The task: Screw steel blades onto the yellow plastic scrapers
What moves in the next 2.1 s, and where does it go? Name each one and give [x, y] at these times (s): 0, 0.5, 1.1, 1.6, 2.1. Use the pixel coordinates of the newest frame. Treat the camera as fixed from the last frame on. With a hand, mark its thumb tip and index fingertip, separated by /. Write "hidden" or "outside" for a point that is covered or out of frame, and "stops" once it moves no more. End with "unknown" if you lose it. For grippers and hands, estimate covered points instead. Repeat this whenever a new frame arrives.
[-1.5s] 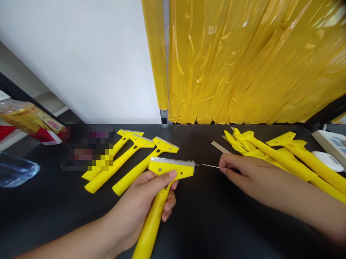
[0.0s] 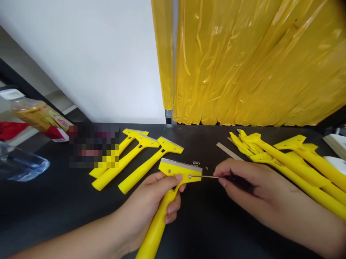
right hand: [224, 181]/[218, 185] [225, 181]/[217, 182] [225, 180]/[217, 181] [227, 180]/[218, 183] [234, 182]/[224, 183]

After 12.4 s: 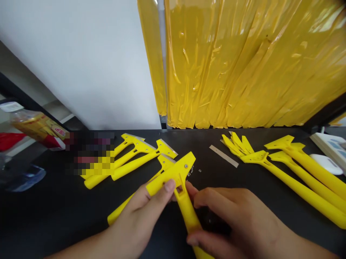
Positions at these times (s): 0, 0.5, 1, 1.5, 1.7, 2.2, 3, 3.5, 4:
small black-handled screwdriver: hidden hidden hidden [231, 165] [232, 167] [226, 183] [218, 193] [217, 186] [217, 179]
yellow plastic scraper handle: [187, 207] [163, 205] [158, 206] [161, 198] [164, 202] [169, 222] [168, 225] [163, 218] [165, 214]
steel blade: [224, 156] [223, 155] [220, 158] [214, 162] [213, 166] [206, 185] [200, 193] [201, 186] [201, 180]
left hand: [176, 180]/[190, 186] [167, 175]/[187, 186] [175, 173]/[178, 164] [166, 169]/[175, 180] [177, 179]/[180, 189] [191, 196]/[190, 207] [189, 193]/[193, 212] [183, 178]/[182, 206] [185, 174]/[189, 198]
right hand: [193, 237]/[197, 218] [229, 155]/[230, 155] [227, 163]/[231, 164] [214, 169]/[222, 177] [214, 173]/[224, 181] [207, 190]/[219, 201] [200, 212]/[214, 212] [200, 196]/[212, 201] [200, 186]/[210, 193]

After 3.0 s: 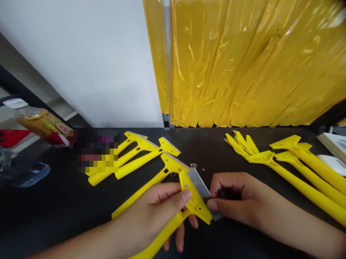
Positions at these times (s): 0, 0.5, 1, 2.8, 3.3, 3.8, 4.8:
yellow scraper with fitted blade: [147, 189] [147, 189] [147, 189] [137, 148] [131, 151] [128, 156] [118, 171]
small black-handled screwdriver: [223, 193] [223, 186] [222, 178] [229, 168] [228, 169] [228, 169] [222, 186]
yellow plastic scraper handle: [173, 224] [168, 217] [170, 213] [182, 202] [182, 202] [182, 202] [176, 220]
steel blade: [204, 192] [206, 186] [205, 179] [213, 171] [213, 173] [212, 173] [201, 180]
left hand: [193, 192]/[197, 212] [187, 177]/[186, 205] [188, 172]/[193, 197] [142, 154]/[146, 145] [137, 154]/[134, 144] unknown
right hand: [205, 212]/[219, 212] [205, 195]/[216, 201] [205, 185]/[214, 193] [216, 171]/[221, 183] [215, 172]/[220, 185] [215, 173]/[220, 185] [206, 189]/[214, 195]

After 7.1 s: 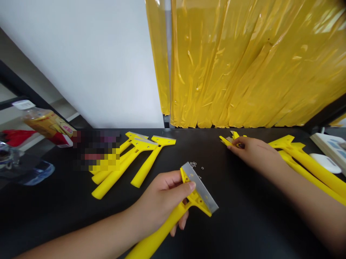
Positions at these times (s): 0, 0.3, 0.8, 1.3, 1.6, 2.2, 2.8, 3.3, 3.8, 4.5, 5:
yellow plastic scraper handle: [171, 222] [170, 221] [166, 219] [167, 221] [168, 221] [169, 222] [170, 220] [168, 213] [191, 198] [184, 209] [186, 219]
steel blade: [202, 187] [201, 186] [196, 182] [201, 190] [202, 191] [195, 172] [195, 173] [195, 172] [202, 188] [232, 217] [233, 222]
yellow plastic clamp plate: [229, 144] [230, 143] [201, 179] [196, 178] [196, 177] [192, 179] [192, 181] [190, 177] [197, 192] hidden hidden
left hand: [197, 182]/[197, 193] [197, 182]/[195, 193] [195, 178]/[197, 187] [192, 176]/[197, 184] [195, 178]/[198, 181] [198, 179]/[200, 182] [193, 176]/[192, 184] [191, 173]/[190, 182] [191, 197]/[200, 189] [208, 230]/[199, 177] [205, 240]/[201, 184]
right hand: [230, 147]/[234, 148] [230, 147]/[237, 148] [203, 182]/[200, 181] [201, 185]/[194, 174] [202, 186]/[193, 170] [200, 191]/[189, 168] [200, 187]/[206, 199] [213, 174]/[210, 185] [206, 183]/[209, 209] [203, 189]/[215, 201] [203, 197]/[213, 208]

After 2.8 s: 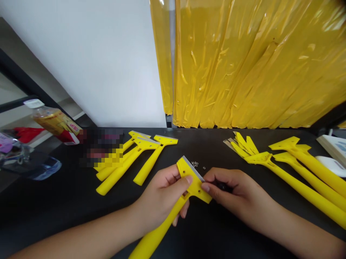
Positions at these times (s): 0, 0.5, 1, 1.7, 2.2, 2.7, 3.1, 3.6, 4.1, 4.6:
small black-handled screwdriver: [223, 186] hidden hidden hidden hidden hidden [229, 209] [233, 171] [228, 173] [223, 175]
yellow plastic scraper handle: [171, 217] [169, 211] [192, 197] [185, 207] [187, 217] [188, 219] [207, 237] [181, 229] [169, 205] [171, 209]
steel blade: [196, 172] [197, 171] [203, 187] [233, 216] [234, 221] [236, 223] [232, 232] [214, 198] [192, 164] [194, 167]
yellow plastic clamp plate: [194, 180] [192, 176] [197, 191] hidden hidden hidden hidden [210, 206] [189, 172] [191, 176]
left hand: [195, 175]/[194, 183] [193, 172]/[191, 181] [192, 195]/[201, 187] [208, 228]/[201, 176] [205, 238]/[202, 184] [217, 237]/[208, 197] [234, 252]/[223, 258] [211, 204]/[213, 222] [192, 169]/[196, 186] [193, 175]/[198, 190]
right hand: [201, 186]/[207, 198] [215, 173]/[211, 184] [207, 182]/[210, 208] [205, 189]/[216, 201] [204, 196]/[214, 207] [207, 194]/[219, 209] [202, 225]/[221, 232] [211, 170]/[207, 169] [212, 173]/[203, 170] [211, 178]/[206, 180]

